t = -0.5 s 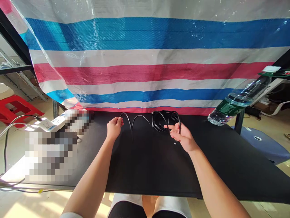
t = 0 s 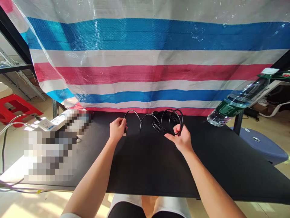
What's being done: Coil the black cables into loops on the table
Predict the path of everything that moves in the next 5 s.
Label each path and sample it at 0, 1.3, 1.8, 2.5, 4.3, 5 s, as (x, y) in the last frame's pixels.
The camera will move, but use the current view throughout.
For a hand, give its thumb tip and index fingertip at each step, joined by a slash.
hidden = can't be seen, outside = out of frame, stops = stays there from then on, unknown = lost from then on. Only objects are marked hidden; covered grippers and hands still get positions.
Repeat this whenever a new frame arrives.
black cable: (159, 121) (160, 127) (150, 130) (145, 133) (132, 119) (133, 118)
left hand: (125, 120)/(126, 122) (151, 132)/(147, 128) (141, 134)/(140, 139) (150, 153)/(142, 130) (143, 128)/(138, 116) (144, 125)/(144, 128)
right hand: (164, 133)/(177, 131) (168, 133)/(176, 139) (156, 135)/(162, 140) (154, 135)/(154, 137) (182, 122)/(179, 121) (178, 127)/(173, 126)

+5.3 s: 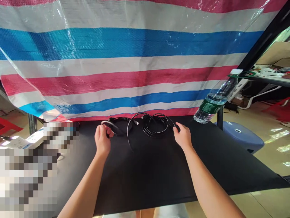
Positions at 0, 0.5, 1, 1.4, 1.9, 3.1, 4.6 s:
black cable: (143, 124) (138, 128) (145, 131) (149, 124) (147, 123) (147, 127) (154, 133)
left hand: (104, 121)/(105, 130) (88, 124)/(91, 128) (88, 130)/(87, 133) (109, 122)/(108, 130) (112, 125)/(113, 130) (118, 127)/(118, 134) (140, 136)/(135, 135)
right hand: (173, 127)/(171, 126) (182, 131)/(186, 130) (227, 128)/(216, 137) (189, 121)/(189, 124) (183, 122)/(183, 129) (168, 124)/(165, 125) (165, 130)/(168, 140)

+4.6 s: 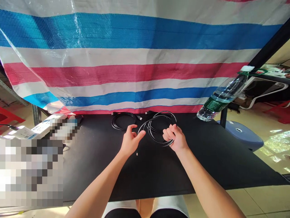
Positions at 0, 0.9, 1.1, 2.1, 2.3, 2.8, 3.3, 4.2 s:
black cable: (159, 128) (140, 133) (139, 136) (120, 120) (119, 121) (119, 120) (124, 121) (124, 121)
left hand: (145, 131)/(139, 129) (137, 133)/(134, 131) (137, 134)/(134, 140) (121, 126)/(113, 117) (125, 133)/(122, 124) (124, 131)/(125, 129) (123, 132)/(127, 130) (125, 130)/(121, 121)
right hand: (171, 125)/(173, 135) (150, 134)/(160, 140) (149, 136)/(158, 141) (130, 117)/(131, 119) (133, 119)/(136, 116) (133, 124)/(133, 122) (169, 121)/(168, 121) (171, 116)/(173, 118)

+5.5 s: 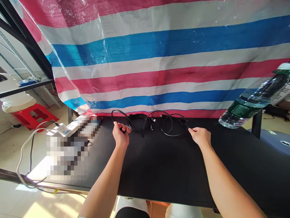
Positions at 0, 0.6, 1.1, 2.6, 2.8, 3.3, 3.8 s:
black cable: (154, 121) (161, 123) (167, 128) (168, 122) (169, 126) (164, 127) (159, 132)
left hand: (113, 117)/(119, 128) (103, 125)/(105, 131) (111, 119)/(112, 127) (129, 122)/(130, 128) (138, 126)/(135, 133) (135, 121)/(132, 133) (156, 132)/(152, 136)
right hand: (187, 128)/(189, 132) (243, 126)/(235, 134) (262, 141)/(250, 142) (185, 118)/(191, 127) (192, 115)/(188, 128) (167, 127)/(177, 132) (170, 125)/(175, 138)

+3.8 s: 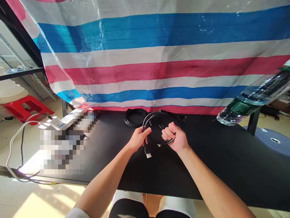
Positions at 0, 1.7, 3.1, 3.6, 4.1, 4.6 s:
black cable: (158, 128) (135, 117) hidden (138, 117) stops
black cable: (171, 121) (171, 121) (171, 121) (170, 123) (177, 123) (171, 126)
left hand: (154, 127)/(151, 132) (129, 120)/(125, 113) unknown
right hand: (170, 121)/(174, 134) (143, 116)/(144, 116) (180, 126)/(183, 124) (182, 126)/(181, 124) (186, 118)/(186, 115) (206, 117)/(198, 118)

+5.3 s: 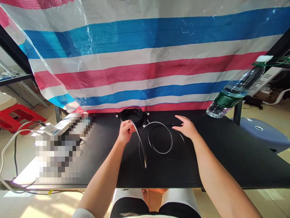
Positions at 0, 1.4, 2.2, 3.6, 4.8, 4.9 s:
black cable: (156, 138) (157, 117) (157, 119) (156, 128) (145, 124) (139, 121)
left hand: (134, 122)/(129, 131) (97, 113)/(104, 121) (124, 112)/(123, 121) (142, 123)/(140, 128) (137, 118)/(132, 126) (133, 118)/(128, 123)

